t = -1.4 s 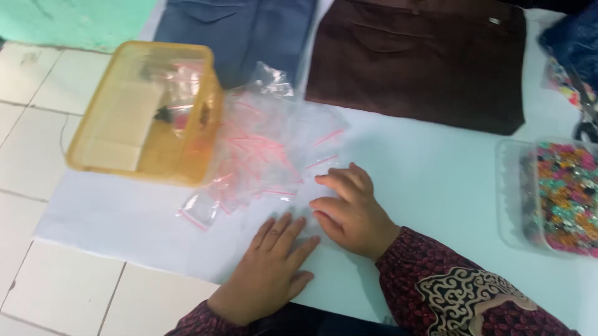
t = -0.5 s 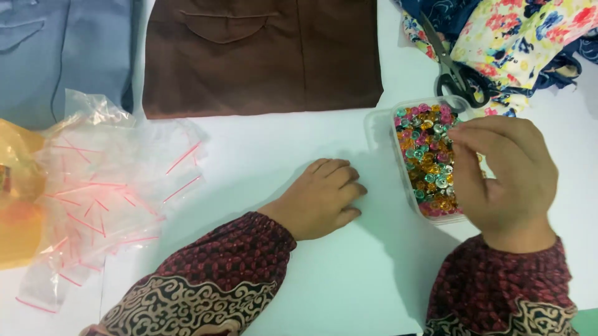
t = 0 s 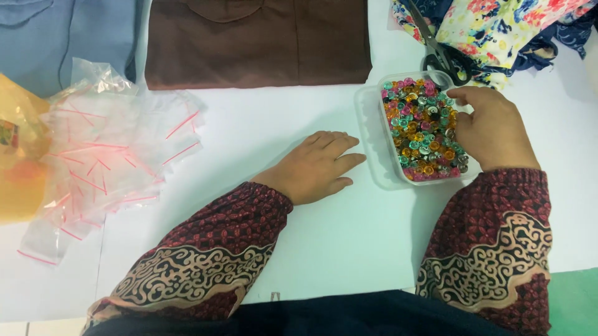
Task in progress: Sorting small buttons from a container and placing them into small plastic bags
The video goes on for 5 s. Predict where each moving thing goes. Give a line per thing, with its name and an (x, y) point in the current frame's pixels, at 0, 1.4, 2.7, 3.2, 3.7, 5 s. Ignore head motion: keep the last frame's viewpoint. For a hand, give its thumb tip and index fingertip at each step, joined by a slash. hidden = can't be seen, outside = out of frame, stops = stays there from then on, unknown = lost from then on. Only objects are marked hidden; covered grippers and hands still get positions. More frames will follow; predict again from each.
clear plastic tub of colorful buttons: (425, 129) (399, 190) (400, 183) stops
left hand: (347, 181)/(360, 156) (344, 241)/(357, 222) (370, 225)/(370, 207) (395, 261)/(376, 174) (381, 257)/(366, 168) (351, 200)/(346, 200)
right hand: (465, 117)/(449, 91) (438, 185)/(432, 171) (389, 201)/(381, 196) (384, 179)/(379, 163) (403, 229)/(379, 214) (462, 132)/(453, 132)

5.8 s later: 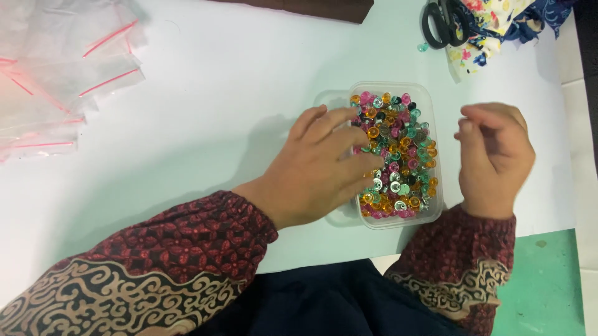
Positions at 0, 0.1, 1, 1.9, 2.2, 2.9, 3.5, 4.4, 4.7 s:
small black button: hidden hidden (387, 199) hidden hidden hidden hidden (215, 193) (214, 193)
left hand: (371, 179)/(377, 164) (368, 196)/(379, 165) (381, 208)/(384, 190) (365, 200)/(370, 199) (364, 203)/(369, 202) (364, 201)/(367, 204) (359, 207)/(358, 210) (223, 210)/(213, 185) (223, 214)/(213, 197)
right hand: (468, 121)/(466, 115) (471, 143)/(470, 141) (389, 196)/(390, 189) (401, 141)/(394, 128) (369, 141)/(355, 119) (410, 124)/(388, 111) (404, 123)/(384, 109) (229, 219)/(217, 211) (311, 211)/(313, 201)

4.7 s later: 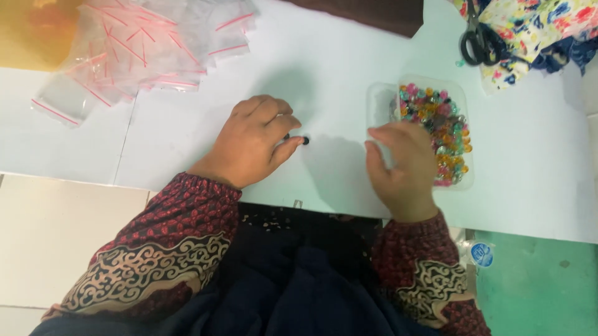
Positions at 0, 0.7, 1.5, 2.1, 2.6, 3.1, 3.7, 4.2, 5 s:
clear plastic tub of colorful buttons: (436, 133) (435, 134) (428, 145) stops
left hand: (300, 138)/(296, 123) (309, 174)/(310, 169) (413, 103)/(408, 119) (392, 111)/(395, 123) (398, 111)/(403, 122) (407, 98)/(406, 113) (285, 149)/(283, 140) (290, 150)/(290, 138) (408, 149)/(424, 102)
right hand: (367, 141)/(370, 131) (478, 156)/(476, 137) (447, 128)/(435, 127) (437, 138)/(429, 137) (428, 141)/(413, 137) (442, 133)/(441, 120) (308, 151)/(305, 147) (301, 156)/(300, 141) (410, 140)/(412, 131)

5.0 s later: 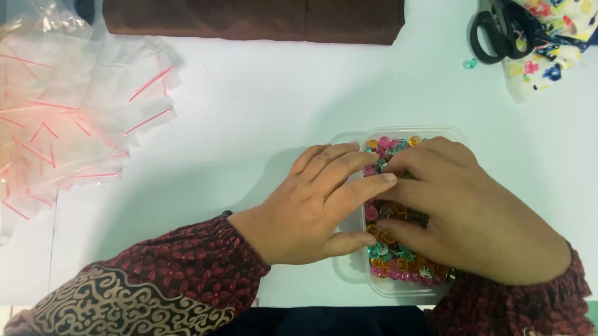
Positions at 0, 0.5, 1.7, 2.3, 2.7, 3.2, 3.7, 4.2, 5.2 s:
small black button: hidden hidden hidden hidden hidden (416, 180) (356, 300) (220, 258) hidden
left hand: (377, 238)/(387, 179) (374, 239)/(388, 193) (375, 215)/(375, 205) (375, 236)/(367, 223) (374, 235)/(366, 224) (373, 231)/(364, 224) (161, 323)/(178, 288) (206, 251)/(199, 254) (315, 211)/(313, 183)
right hand: (381, 222)/(382, 208) (424, 169)/(413, 145) (420, 196)/(402, 188) (435, 158)/(425, 149) (428, 197)/(430, 177) (423, 187)/(425, 179) (357, 307)/(365, 294) (224, 259)/(225, 253) (491, 80)/(494, 59)

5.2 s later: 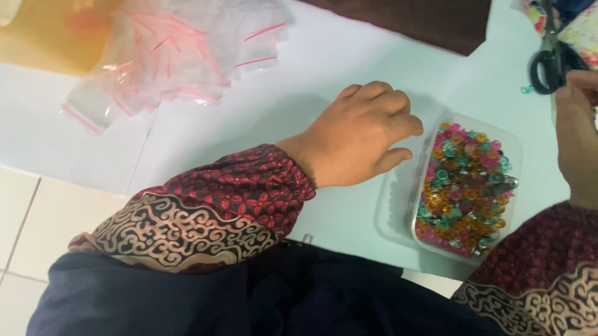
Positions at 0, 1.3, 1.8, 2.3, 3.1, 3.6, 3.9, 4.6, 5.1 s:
small black button: hidden hidden (490, 145) (489, 149) hidden hidden (495, 145) (444, 181) (434, 188)
left hand: (407, 157)/(413, 133) (420, 219)/(446, 164) (418, 219)/(444, 164) (416, 219)/(443, 164) (417, 219)/(443, 164) (417, 218)/(442, 165) (416, 218)/(442, 167) (448, 189)/(442, 176) (444, 194)/(444, 185)
right hand: (565, 93)/(571, 77) (527, 136)/(513, 131) (506, 156)/(478, 162) (502, 151)/(497, 141) (492, 152)/(488, 144) (493, 149)/(495, 153) (500, 143)/(503, 143) (447, 191)/(454, 184) (491, 147)/(481, 137)

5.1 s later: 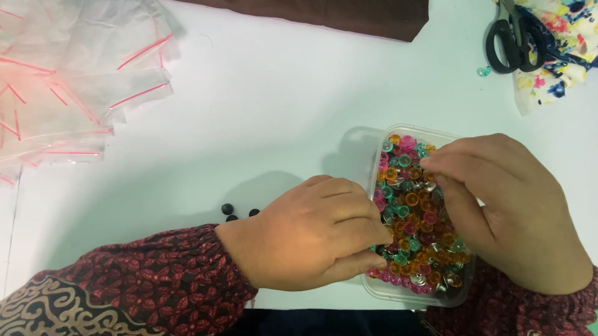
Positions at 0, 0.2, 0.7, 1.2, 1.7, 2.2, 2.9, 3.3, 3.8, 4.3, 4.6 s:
small pink button: hidden hidden hidden hidden hidden hidden hidden hidden (450, 154) (466, 308) (236, 305)
left hand: (385, 259)/(386, 240) (381, 265)/(382, 247) (378, 264)/(375, 248) (378, 262)/(376, 247) (376, 261)/(373, 248) (378, 254)/(372, 246) (376, 255)/(373, 247) (376, 257)/(371, 247) (377, 257)/(370, 247) outside (191, 305)/(186, 300)
right hand: (443, 172)/(429, 161) (441, 176)/(421, 156) (436, 169)/(408, 149) (445, 193)/(409, 184) (473, 159)/(449, 152) (482, 160)/(471, 153) (459, 167)/(440, 153) (446, 169)/(436, 155) (450, 165)/(449, 145) (444, 314)/(462, 287) (237, 303)/(235, 297)

